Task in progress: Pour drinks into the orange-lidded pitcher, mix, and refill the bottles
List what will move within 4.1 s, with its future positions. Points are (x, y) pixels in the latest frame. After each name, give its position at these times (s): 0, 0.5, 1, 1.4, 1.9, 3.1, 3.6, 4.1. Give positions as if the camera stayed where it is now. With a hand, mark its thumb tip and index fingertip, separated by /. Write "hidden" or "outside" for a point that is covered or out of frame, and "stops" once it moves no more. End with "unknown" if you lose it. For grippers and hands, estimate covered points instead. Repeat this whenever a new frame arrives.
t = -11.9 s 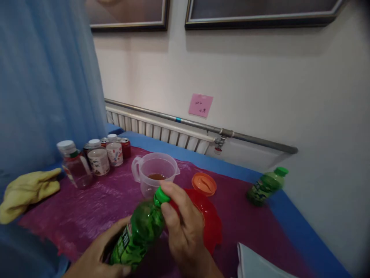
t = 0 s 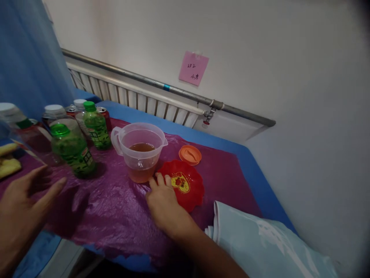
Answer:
green tea bottle: (74, 153) (74, 153) (74, 153) (74, 153) (74, 153) (78, 145) (76, 140) (75, 139)
green bottle cap: hidden (119, 207) (80, 162) (48, 124) (52, 127) (60, 117) (58, 110) (62, 110)
right hand: (146, 203)/(147, 199) (120, 212)/(105, 208) (122, 211)/(112, 195) (123, 212)/(112, 197) (120, 214)/(110, 205) (126, 215)/(115, 215) unknown

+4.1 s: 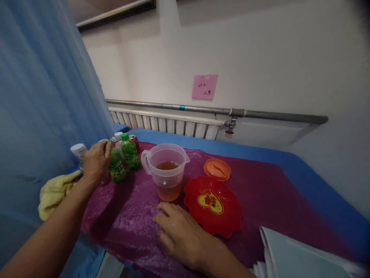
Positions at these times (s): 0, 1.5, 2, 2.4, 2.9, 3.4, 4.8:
orange pitcher lid: (217, 168) (218, 169) (209, 148) (180, 158) (166, 145) (167, 157) (167, 156)
right hand: (161, 231)/(156, 234) (226, 178)/(223, 177) (233, 160)/(229, 165) (203, 186)/(196, 185) (233, 163)/(227, 154) (230, 165)/(225, 157) (216, 174)/(215, 172)

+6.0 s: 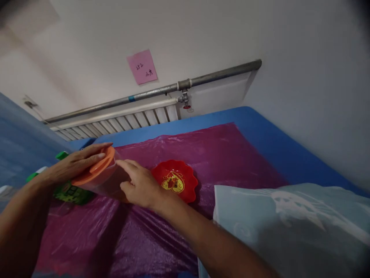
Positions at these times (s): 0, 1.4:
left hand: (102, 153)/(107, 144) (117, 140)/(120, 144)
right hand: (124, 182)/(112, 161) (131, 184)/(121, 164)

